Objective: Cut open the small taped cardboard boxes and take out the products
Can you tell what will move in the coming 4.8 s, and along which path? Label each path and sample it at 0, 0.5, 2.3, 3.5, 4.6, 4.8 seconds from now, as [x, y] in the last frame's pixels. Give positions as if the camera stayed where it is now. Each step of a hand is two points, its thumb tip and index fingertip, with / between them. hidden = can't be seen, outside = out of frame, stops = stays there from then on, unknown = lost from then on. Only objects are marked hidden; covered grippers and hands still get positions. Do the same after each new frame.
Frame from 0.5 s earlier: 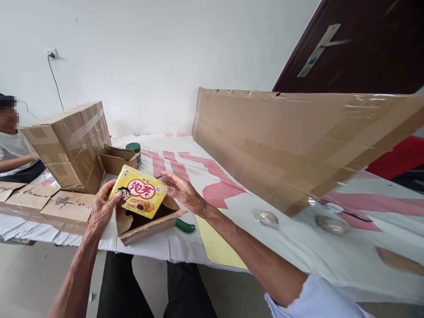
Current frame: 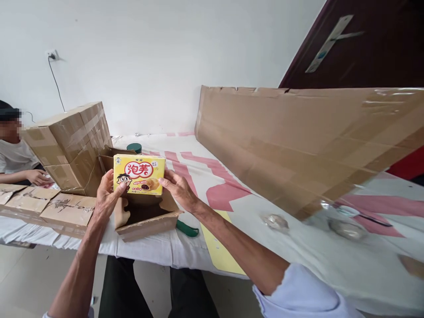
small cardboard box: [146, 217] [146, 217] [130, 185] [139, 143] [130, 151] [130, 151]
yellow snack box: [139, 175] [141, 172] [125, 167] hidden hidden hidden
green utility knife: [187, 229] [187, 229] [187, 229] [183, 228] [179, 227] [178, 226]
small cardboard box with black markings: [68, 215] [68, 215] [68, 215] [68, 215] [91, 216] [116, 216]
right hand: [157, 178]/[152, 171] [153, 171]/[149, 171] [150, 176]/[149, 173] [193, 238]/[187, 222] [182, 233]/[180, 227] [184, 232]/[181, 229]

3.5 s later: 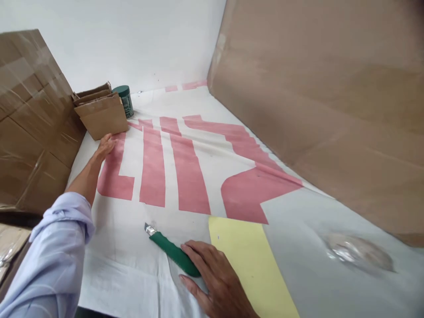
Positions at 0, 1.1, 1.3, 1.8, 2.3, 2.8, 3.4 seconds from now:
small cardboard box: [103, 116] [98, 123] stops
green utility knife: [172, 252] [167, 245] [165, 244] [165, 244] [98, 313] [138, 290] [147, 261]
small cardboard box with black markings: [11, 254] [39, 243] [73, 242] [87, 236] [112, 250] [111, 256] [110, 253]
left hand: [121, 138]/[118, 137] [16, 271]/[26, 230] [46, 282]/[47, 238] [34, 296]/[51, 230] outside/[27, 261] outside/[20, 303] outside/[21, 300]
right hand: [186, 270]/[177, 247] [171, 257]/[168, 246] [172, 257]/[169, 249] [179, 259]/[172, 246] outside outside/[128, 297] [137, 283]/[151, 272]

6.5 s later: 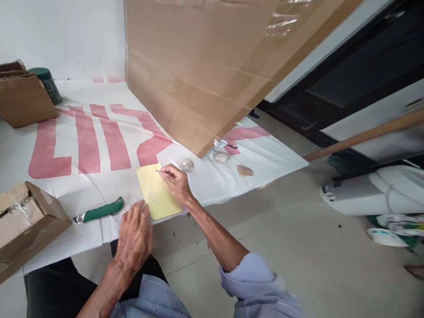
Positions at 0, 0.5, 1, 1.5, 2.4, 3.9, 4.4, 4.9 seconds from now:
small cardboard box with black markings: [28, 225] [28, 225] [28, 225] [28, 225] [62, 220] hidden hidden [60, 218]
left hand: [146, 226]/[151, 206] [146, 229]/[154, 213] [131, 235]/[140, 222] unknown
right hand: [159, 173]/[160, 177] [142, 173]/[141, 177] [142, 176]/[139, 180] [115, 187]/[108, 186] [52, 210]/[49, 203] [145, 147]/[140, 151] [182, 159]/[178, 158] unknown

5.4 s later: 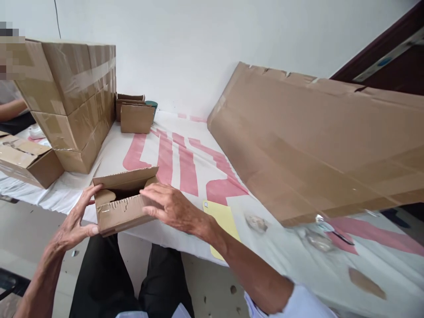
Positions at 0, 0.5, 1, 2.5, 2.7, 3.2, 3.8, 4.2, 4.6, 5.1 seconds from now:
small cardboard box with black markings: [127, 203] [137, 230] [133, 239] [139, 201] [141, 204] [144, 206] [146, 197] stops
red snack packet: hidden [129, 222] [129, 222] hidden hidden [141, 196] [141, 145] [139, 138] [138, 140] [173, 118]
left hand: [99, 224]/[102, 186] [114, 225]/[114, 193] [115, 200]/[112, 212] [116, 173]/[113, 179] [116, 173]/[115, 180] [117, 175]/[120, 180] [125, 144]/[118, 126] [125, 138]/[119, 124] [126, 141]/[119, 132] [111, 138]/[101, 119]
right hand: [143, 208]/[138, 196] [141, 247]/[138, 245] [139, 302]/[132, 309] [138, 193]/[142, 197] [139, 197]/[143, 197] [154, 186]/[150, 194] [171, 139]/[171, 113] [160, 136]/[169, 114] [152, 141]/[155, 125] [184, 125]/[186, 125]

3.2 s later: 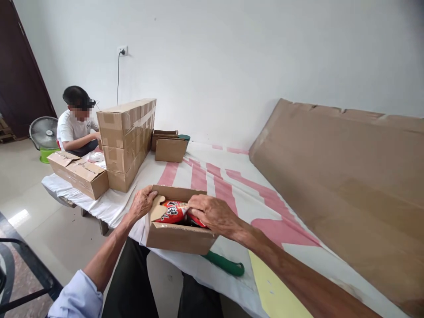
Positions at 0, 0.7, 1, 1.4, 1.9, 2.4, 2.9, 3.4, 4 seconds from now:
green utility knife: [224, 263] [224, 263] [224, 263] [224, 263] [224, 263] [224, 263] [224, 263] [222, 245] [219, 248]
small cardboard box with black markings: [180, 223] [183, 214] [183, 214] [183, 214] [183, 214] [184, 202] [177, 189] [168, 162] [168, 150]
red snack packet: [178, 214] [183, 169] [179, 164] [176, 166] [209, 150] [190, 169] [189, 155] stops
left hand: [156, 192]/[158, 197] [172, 166]/[165, 154] [169, 163]/[163, 152] [167, 165]/[160, 158] [160, 162]/[152, 149] [160, 217]/[157, 196] [156, 202]/[155, 187] [162, 188]/[158, 182] [173, 169]/[169, 164]
right hand: [190, 207]/[186, 215] [207, 166]/[207, 147] [197, 163]/[206, 146] [190, 167]/[192, 154] [221, 156]/[223, 156] [195, 168]/[198, 172] [203, 187]/[199, 188] [230, 247]/[223, 237] [229, 256]/[223, 244]

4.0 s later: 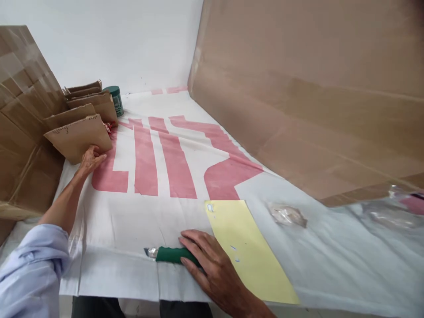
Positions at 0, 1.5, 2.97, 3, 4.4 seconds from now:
green utility knife: [172, 255] [172, 260] hidden hidden [180, 280]
small cardboard box with black markings: [79, 135] [71, 141] stops
small taped cardboard box: hidden outside [121, 249] [121, 249] [143, 253]
left hand: [105, 156]/[99, 150] outside outside/[45, 293] outside/[45, 293] outside/[56, 311]
right hand: [185, 254]/[177, 241] [177, 264]/[173, 246] [132, 296]/[127, 272] [131, 296]/[127, 272] [149, 252]/[144, 231]

